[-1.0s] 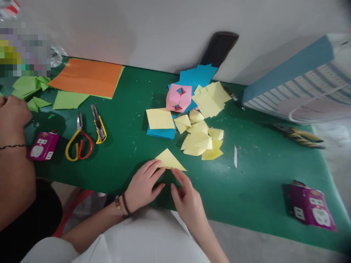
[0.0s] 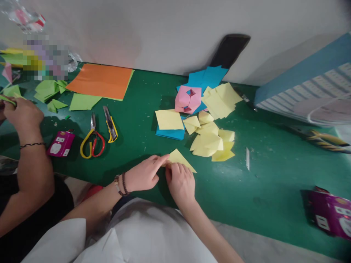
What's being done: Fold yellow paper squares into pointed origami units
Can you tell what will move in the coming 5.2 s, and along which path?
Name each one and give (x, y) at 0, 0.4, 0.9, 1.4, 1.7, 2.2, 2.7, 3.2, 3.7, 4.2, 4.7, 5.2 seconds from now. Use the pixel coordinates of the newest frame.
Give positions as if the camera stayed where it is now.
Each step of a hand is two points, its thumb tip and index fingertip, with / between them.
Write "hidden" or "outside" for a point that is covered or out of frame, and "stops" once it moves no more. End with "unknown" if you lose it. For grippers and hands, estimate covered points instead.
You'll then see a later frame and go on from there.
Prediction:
yellow paper square: (178, 160) (178, 161) (176, 166) (173, 171) (168, 177) (168, 172) (167, 168) (168, 166) (168, 166) (168, 167) (168, 167) (171, 167)
left hand: (153, 174)/(171, 156) (154, 170)/(170, 155) (163, 168)/(174, 160) (159, 167)/(168, 173) (166, 173)/(164, 174) (151, 170)/(161, 167) (160, 181)/(162, 174) (160, 168)/(167, 165) (159, 168)/(167, 161) (160, 168)/(167, 161) (163, 168)/(169, 160) (165, 172)/(169, 161)
right hand: (169, 167)/(169, 171) (157, 165)/(157, 169) (186, 176)/(189, 174) (184, 187)/(181, 184) (186, 184)/(175, 177) (186, 179)/(182, 176) (178, 176)/(175, 174) (175, 167)/(171, 163) (175, 166)/(171, 163) (175, 165)/(170, 161) (174, 165)/(170, 162) (173, 194)/(170, 183)

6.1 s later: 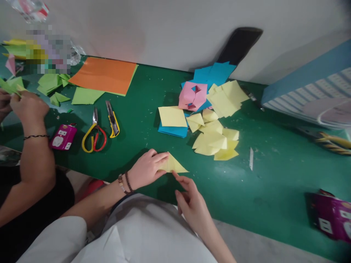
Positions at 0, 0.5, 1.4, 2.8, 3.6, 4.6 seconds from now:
left hand: (165, 170)/(171, 158) (164, 169)/(170, 159) (160, 161)/(165, 164) (168, 155)/(166, 151) (159, 159)/(163, 161) (157, 178)/(163, 177)
right hand: (177, 190)/(176, 182) (198, 186)/(198, 181) (155, 170)/(156, 174) (188, 172)/(191, 163) (188, 163)/(180, 160) (179, 178)/(177, 175)

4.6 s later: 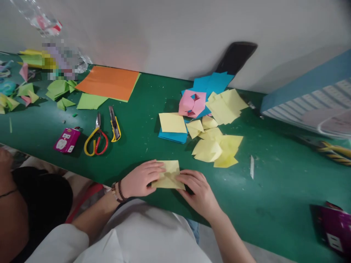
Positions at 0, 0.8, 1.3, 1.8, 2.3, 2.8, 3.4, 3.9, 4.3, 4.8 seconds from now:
yellow paper square: (168, 175) (164, 170) stops
left hand: (156, 183)/(162, 182) (155, 170)/(159, 163) (158, 171)/(159, 167) (157, 170)/(159, 167) (157, 170)/(159, 167) (157, 172)/(158, 167) (157, 172)/(159, 166) (157, 172)/(159, 166) (155, 171)/(158, 167) (149, 171)/(159, 167)
right hand: (178, 184)/(176, 181) (175, 171)/(173, 169) (174, 170)/(171, 167) (174, 170)/(171, 166) (174, 169)/(170, 166) (174, 170)/(170, 165) (164, 198)/(162, 193) (159, 200)/(158, 190) (183, 193)/(184, 186) (158, 175)/(159, 180)

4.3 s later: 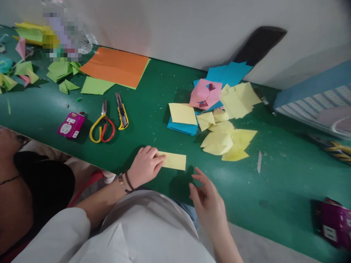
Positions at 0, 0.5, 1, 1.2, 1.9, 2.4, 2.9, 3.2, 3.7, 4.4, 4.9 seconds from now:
yellow paper square: (172, 161) (172, 159) (172, 161) (172, 160) (173, 168) (173, 170) (169, 172) (171, 168) (174, 166) stops
left hand: (163, 161)/(165, 158) (157, 160)/(166, 157) (161, 162)/(165, 158) (162, 164)/(166, 158) (160, 162)/(168, 162) (168, 169)/(175, 169) (160, 168)/(162, 170) (154, 167)/(166, 167) (162, 169)/(165, 171) (162, 165)/(167, 164) (161, 165)/(167, 161)
right hand: (191, 183)/(192, 177) (166, 165)/(166, 170) (165, 182)/(161, 178) (166, 185)/(162, 179) (184, 167)/(185, 167) (181, 185)/(177, 181) (184, 180)/(170, 177) (190, 176)/(181, 173) (191, 174)/(186, 171) (185, 169)/(181, 166) (185, 166)/(181, 164)

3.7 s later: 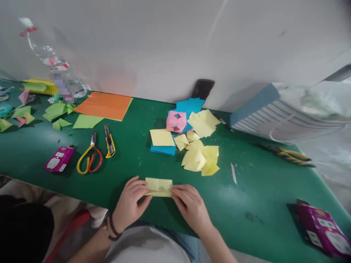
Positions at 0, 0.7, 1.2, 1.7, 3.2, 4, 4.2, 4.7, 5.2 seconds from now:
left hand: (149, 193)/(151, 194) (149, 188)/(154, 186) stops
right hand: (175, 193)/(170, 191) (170, 189)/(167, 186) (170, 186)/(167, 185) (170, 186)/(167, 185) (156, 220)/(150, 209) (167, 196)/(167, 196) (160, 193)/(161, 200) (147, 212)/(143, 209) (172, 210)/(171, 207)

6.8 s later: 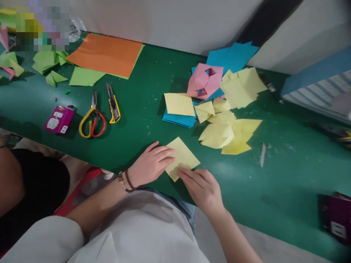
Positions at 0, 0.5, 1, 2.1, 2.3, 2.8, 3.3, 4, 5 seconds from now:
left hand: (167, 164)/(176, 161) (164, 167)/(178, 167) (165, 167)/(175, 166) (165, 165)/(176, 165) (166, 166)/(175, 166) (164, 165)/(180, 162) (165, 161)/(180, 159) (171, 169)/(175, 165) (161, 161)/(170, 162)
right hand: (185, 178)/(176, 173) (181, 167)/(178, 165) (182, 167)/(178, 162) (184, 167)/(181, 163) (193, 171)/(189, 166) (188, 173)/(185, 172) (177, 168)/(178, 166) (177, 184)/(177, 183) (193, 174)/(187, 173)

